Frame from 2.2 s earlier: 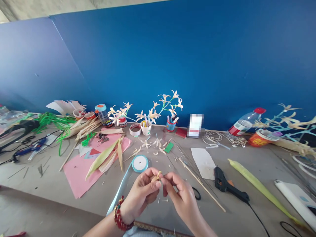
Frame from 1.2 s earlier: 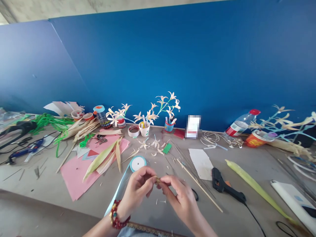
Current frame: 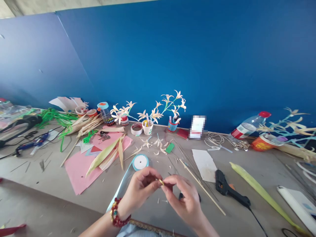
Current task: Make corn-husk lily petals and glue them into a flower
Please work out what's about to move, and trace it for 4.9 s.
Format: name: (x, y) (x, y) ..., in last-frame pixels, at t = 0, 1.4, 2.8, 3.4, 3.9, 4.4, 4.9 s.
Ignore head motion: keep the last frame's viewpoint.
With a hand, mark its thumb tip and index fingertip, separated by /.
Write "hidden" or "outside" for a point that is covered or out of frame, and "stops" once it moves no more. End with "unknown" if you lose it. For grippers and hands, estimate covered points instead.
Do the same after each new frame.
narrow corn-husk strip: (161, 182) (162, 176) (167, 176) (167, 175) (167, 177) (168, 180) (169, 181)
left hand: (163, 181)/(160, 180) (162, 175)/(160, 180) (162, 179)/(163, 178) (166, 174)/(164, 182) (164, 176)/(161, 185) (165, 182)/(166, 188) (166, 184)/(169, 185)
right hand: (166, 185)/(165, 187) (167, 180)/(162, 180) (174, 175)/(172, 180) (171, 175)/(170, 181) (172, 177)/(170, 180) (172, 178)/(173, 188) (172, 177)/(172, 188)

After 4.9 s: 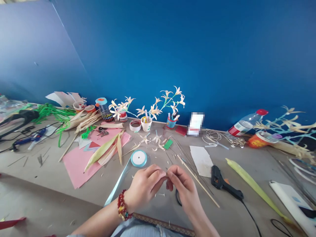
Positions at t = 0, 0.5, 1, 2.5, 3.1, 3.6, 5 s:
narrow corn-husk strip: (166, 174) (166, 176) (168, 177) (168, 178) (168, 178) (170, 181) (169, 174)
left hand: (163, 178)/(167, 179) (160, 178)/(161, 184) (156, 178)/(161, 181) (165, 176)/(167, 179) (169, 178)/(168, 180) (170, 180)/(171, 182) (167, 176)/(168, 182)
right hand: (170, 171)/(170, 181) (171, 173)/(171, 183) (176, 176)/(174, 184) (172, 177)/(170, 185) (172, 181)/(168, 180) (173, 180)/(173, 183) (172, 172)/(174, 181)

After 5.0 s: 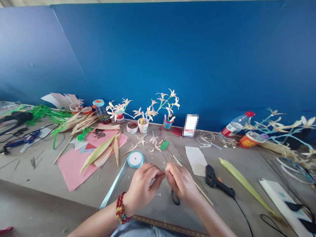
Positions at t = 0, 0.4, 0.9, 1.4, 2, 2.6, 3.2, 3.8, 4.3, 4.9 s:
narrow corn-husk strip: (164, 172) (164, 174) (164, 171) (163, 177) (162, 175) (163, 170) (159, 172) (155, 168) (148, 169) (149, 168)
left hand: (162, 175)/(163, 180) (163, 174)/(161, 183) (160, 174)/(163, 179) (164, 176)/(162, 184) (159, 175)/(161, 180) (157, 174)/(162, 178) (160, 167)/(158, 173) (156, 162)/(156, 167) (149, 163)/(149, 166) (150, 162)/(150, 165)
right hand: (167, 170)/(169, 179) (167, 172)/(169, 179) (167, 166)/(171, 179) (167, 176)/(163, 177) (166, 173)/(165, 178) (165, 168)/(165, 175) (161, 172)/(161, 177) (182, 152)/(182, 152) (173, 156)/(174, 153) (164, 156)/(165, 153)

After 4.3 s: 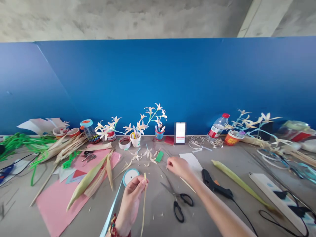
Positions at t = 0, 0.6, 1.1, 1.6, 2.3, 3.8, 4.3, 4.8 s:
narrow corn-husk strip: (145, 188) (146, 187) (150, 184) (152, 187) (152, 184) (151, 188) (150, 188) (150, 191)
thin metal wire: (163, 172) (164, 175) (154, 182) (155, 186) (154, 188) (154, 192) stops
left hand: (145, 180)/(146, 184) (146, 179)/(146, 183) (149, 179)/(150, 181) (150, 180)/(151, 184) (152, 183)/(151, 188) (147, 183)/(150, 178) (147, 181)/(150, 180) (148, 182)/(149, 180)
right hand: (169, 167)/(169, 163) (160, 168)/(161, 165) (156, 186)/(156, 190) (153, 185)/(154, 187) (156, 187)/(156, 191) (155, 191)/(154, 195) (156, 194)/(154, 198) (156, 193)/(155, 199)

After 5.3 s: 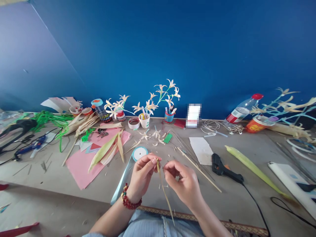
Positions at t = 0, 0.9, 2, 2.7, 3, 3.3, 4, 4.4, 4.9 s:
narrow corn-husk strip: (159, 171) (158, 173) (160, 172) (160, 171) (160, 170) (160, 172) (160, 179) (160, 179) (161, 182)
thin metal wire: (163, 168) (162, 169) (163, 174) (163, 175) (163, 174) (163, 176) (163, 182) stops
left hand: (156, 159)/(159, 160) (157, 162)/(161, 161) (156, 164)/(157, 163) (156, 165)/(157, 163) (156, 166)/(156, 165) (156, 167)/(156, 167) (158, 175)/(157, 175) stops
right hand: (166, 171)/(165, 175) (164, 171)/(166, 177) (165, 174)/(166, 182) (166, 176)/(167, 183) (166, 177)/(167, 184) (165, 177)/(165, 183) (166, 180)/(166, 189) (166, 180)/(164, 188) (166, 183)/(166, 192)

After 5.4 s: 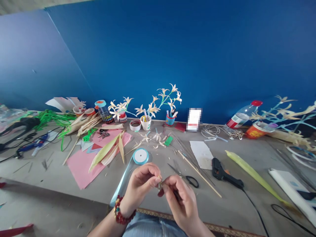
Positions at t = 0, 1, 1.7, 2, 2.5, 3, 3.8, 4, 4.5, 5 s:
narrow corn-husk strip: (160, 184) (160, 177) (159, 175) (161, 174) (161, 169) stops
thin metal wire: (163, 184) (162, 180) (162, 179) (164, 179) (164, 172) (163, 170) stops
left hand: (159, 177)/(159, 179) (159, 174)/(162, 175) (155, 171)/(158, 172) (157, 167)/(159, 169) (160, 165)/(161, 165) (158, 162)/(160, 163) (156, 163)/(158, 162) (155, 163)/(157, 162) (156, 165)/(157, 166) (158, 166)/(159, 169)
right hand: (165, 185)/(164, 193) (163, 180)/(163, 188) (162, 181)/(162, 188) (165, 181)/(166, 189) (165, 174)/(165, 180) (165, 171)/(165, 177) (162, 170)/(162, 177) stops

